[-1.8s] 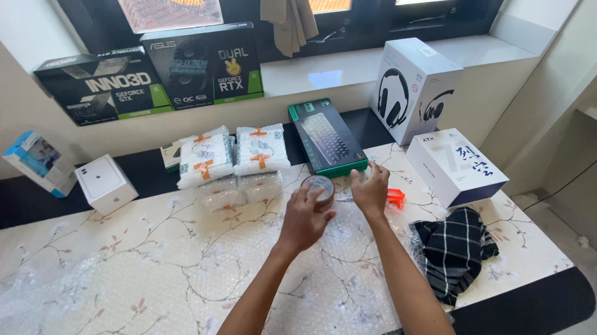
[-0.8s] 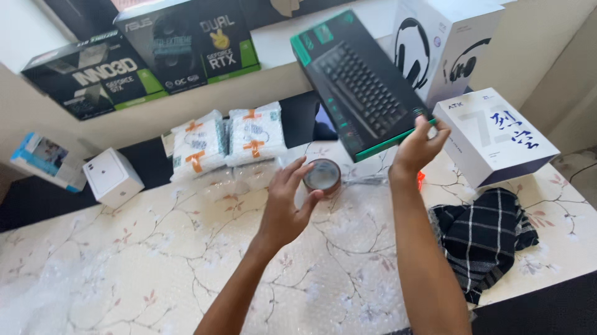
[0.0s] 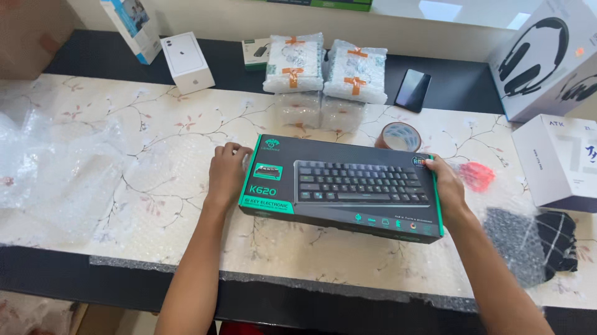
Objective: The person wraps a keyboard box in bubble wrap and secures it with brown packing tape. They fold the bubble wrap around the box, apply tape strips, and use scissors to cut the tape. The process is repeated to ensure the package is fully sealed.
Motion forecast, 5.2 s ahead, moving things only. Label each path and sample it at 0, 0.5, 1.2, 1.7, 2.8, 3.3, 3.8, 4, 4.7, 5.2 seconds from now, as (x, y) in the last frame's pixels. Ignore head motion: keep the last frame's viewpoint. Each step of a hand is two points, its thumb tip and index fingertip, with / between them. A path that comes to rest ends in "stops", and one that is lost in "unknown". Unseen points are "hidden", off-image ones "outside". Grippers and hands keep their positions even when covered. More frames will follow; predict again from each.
black and green keyboard box: (341, 186) (321, 201) (303, 202) stops
bubble wrap sheet: (322, 248) (322, 248) (305, 219) (304, 223) (302, 220) (306, 207) (302, 209) stops
left hand: (244, 165)/(251, 153) (243, 160)/(250, 148) (160, 176)/(135, 176) (161, 181)/(132, 179) (274, 200)/(275, 183) (284, 204)/(307, 174) (288, 212)/(297, 162) (246, 185)/(256, 157) (251, 202)/(248, 154) (230, 169)/(218, 140)
right hand: (422, 164)/(421, 154) (403, 172)/(392, 160) (483, 196)/(519, 199) (480, 213)/(509, 207) (319, 249)/(326, 196) (338, 218)/(341, 200) (295, 249)/(287, 204) (297, 252)/(289, 207) (359, 220)/(362, 173) (385, 185)/(398, 156)

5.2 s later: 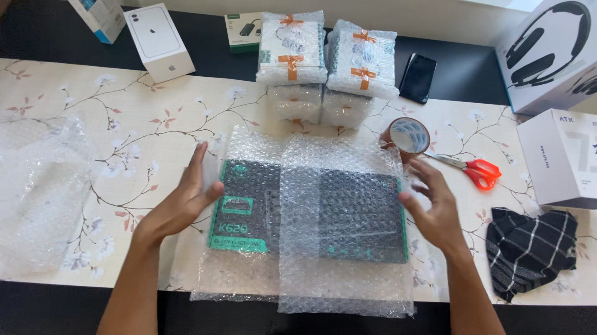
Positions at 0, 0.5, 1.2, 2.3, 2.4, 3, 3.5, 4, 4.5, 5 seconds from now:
black and green keyboard box: (310, 210) (302, 203) (303, 200) (304, 200) (304, 200) (308, 202) (303, 202) (308, 202) (311, 203) (303, 200)
bubble wrap sheet: (308, 223) (301, 214) (300, 212) (302, 212) (302, 212) (304, 214) (300, 213) (303, 213) (306, 214) (301, 210)
left hand: (227, 184)/(207, 142) (239, 214)/(212, 163) (216, 168)/(217, 141) (246, 181)/(230, 142) (249, 183)/(234, 144) (263, 202)/(251, 159) (261, 202)/(251, 159) (265, 210)/(263, 167) (261, 205)/(260, 161) (216, 184)/(215, 173)
right hand: (398, 192)/(411, 159) (382, 197)/(393, 190) (414, 196)/(402, 170) (404, 197)/(404, 166) (403, 199)/(403, 168) (380, 206)/(399, 166) (367, 217)/(399, 166) (366, 215)/(399, 166) (382, 200)/(403, 165) (405, 182)/(399, 187)

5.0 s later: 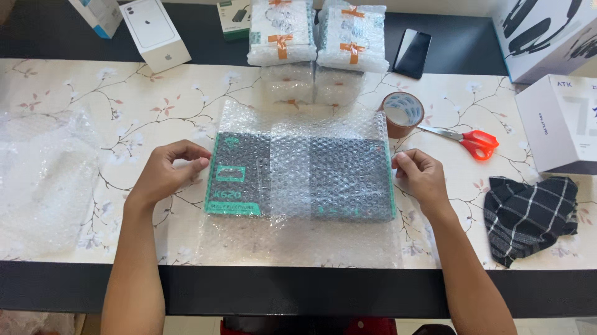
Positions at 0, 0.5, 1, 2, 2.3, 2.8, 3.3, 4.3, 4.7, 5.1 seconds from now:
roll of brown packing tape: (401, 114) (401, 114) (411, 113) (362, 144) (315, 143) (311, 154) stops
left hand: (212, 164)/(211, 154) (193, 137)/(205, 142) (271, 170)/(266, 147) (363, 182)/(356, 110) (319, 175)/(308, 122) (310, 180)/(305, 139) (312, 182)/(302, 151) (318, 181)/(304, 154) (316, 180)/(305, 156) (316, 174)/(309, 161)
right hand: (398, 156)/(393, 162) (409, 150)/(405, 150) (415, 133)/(418, 123) (393, 182)/(427, 135) (329, 167)/(343, 127) (326, 171)/(334, 135) (326, 174)/(335, 156) (331, 173)/(332, 162) (332, 173)/(332, 162) (340, 163)/(338, 159)

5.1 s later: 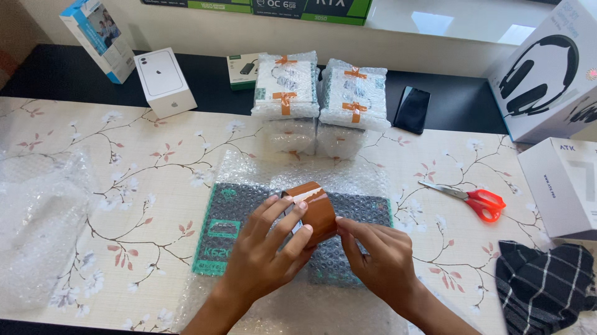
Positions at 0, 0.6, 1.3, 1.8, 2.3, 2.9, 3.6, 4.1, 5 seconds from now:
roll of brown packing tape: (312, 213) (313, 222) (316, 226) (332, 242) (359, 231) (357, 231) (363, 237) (358, 232) (354, 236)
red-handled scissors: (468, 197) (468, 197) (468, 197) (468, 197) (468, 197) (468, 197) (468, 197) (468, 197) (448, 209)
left hand: (316, 240)/(309, 229) (318, 245)/(314, 228) (326, 251)/(316, 224) (336, 274)/(327, 224) (360, 222)/(357, 221) (358, 216)/(351, 212) (361, 219)/(364, 218) (352, 215)/(358, 214) (349, 215)/(352, 219)
right hand: (341, 228)/(340, 224) (338, 238)/(346, 243) (339, 231)/(343, 228) (358, 249)/(350, 245) (380, 233)/(380, 231) (379, 219)/(372, 219) (378, 225)/(381, 213) (487, 216)/(478, 197) (455, 227)/(450, 201)

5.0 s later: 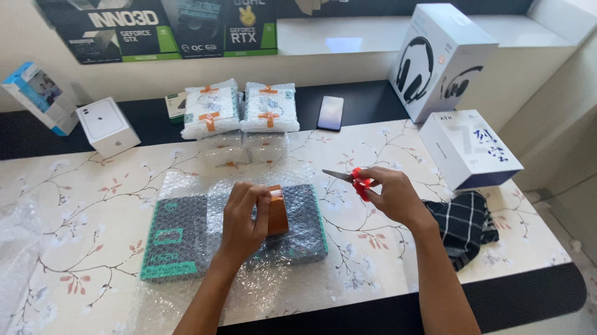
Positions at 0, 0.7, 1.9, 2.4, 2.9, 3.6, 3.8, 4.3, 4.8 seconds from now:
roll of brown packing tape: (273, 211) (273, 212) (272, 213) (266, 210) (290, 216) (376, 178) (372, 182) stops
red-handled scissors: (354, 180) (326, 195) (316, 195) (315, 186) (304, 207) (377, 175) (374, 177) (379, 181) (379, 181)
short strip of brown tape: hidden hidden hidden (241, 184) (250, 206) (338, 190) (332, 190) (332, 185) (317, 189)
left hand: (266, 195)/(270, 198) (278, 217)/(272, 190) (284, 230)/(267, 193) (280, 229)/(237, 181) (301, 235)/(246, 208) (290, 198)/(333, 192) (277, 202)/(329, 191) (319, 235)/(330, 190) (240, 207)/(208, 198)
right hand: (362, 192)/(354, 172) (351, 211)/(333, 186) (333, 205)/(318, 190) (318, 209)/(321, 182) (321, 221)/(303, 212) (362, 189)/(382, 180) (357, 189)/(379, 170) (337, 199)/(331, 199) (324, 205)/(326, 197)

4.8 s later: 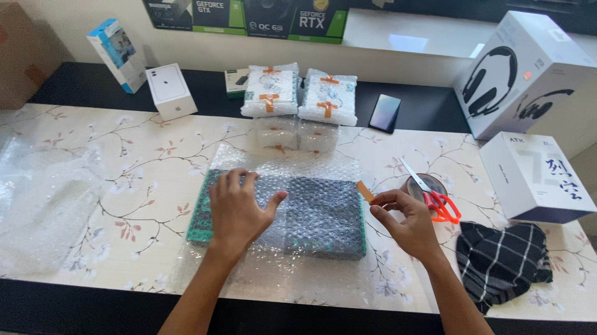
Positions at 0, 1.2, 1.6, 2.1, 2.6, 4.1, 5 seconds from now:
roll of brown packing tape: (423, 193) (423, 193) (423, 193) (423, 193) (423, 193) (348, 197) (322, 209)
red-handled scissors: (430, 194) (430, 194) (430, 194) (430, 194) (430, 194) (364, 188) (346, 214)
short strip of brown tape: (366, 192) (249, 175) (252, 178) (248, 178) (247, 179) (254, 178) (254, 178)
left hand: (286, 194)/(256, 178) (262, 202)/(244, 185) (261, 201)/(250, 187) (261, 201)/(255, 184) (263, 202)/(242, 183) (350, 238)/(327, 177) (323, 230)/(312, 204)
right hand: (370, 209)/(373, 201) (264, 171)/(262, 177) (266, 176)/(267, 181) (262, 177)/(264, 182) (264, 177)/(261, 176) (367, 214)/(365, 167) (343, 218)/(352, 187)

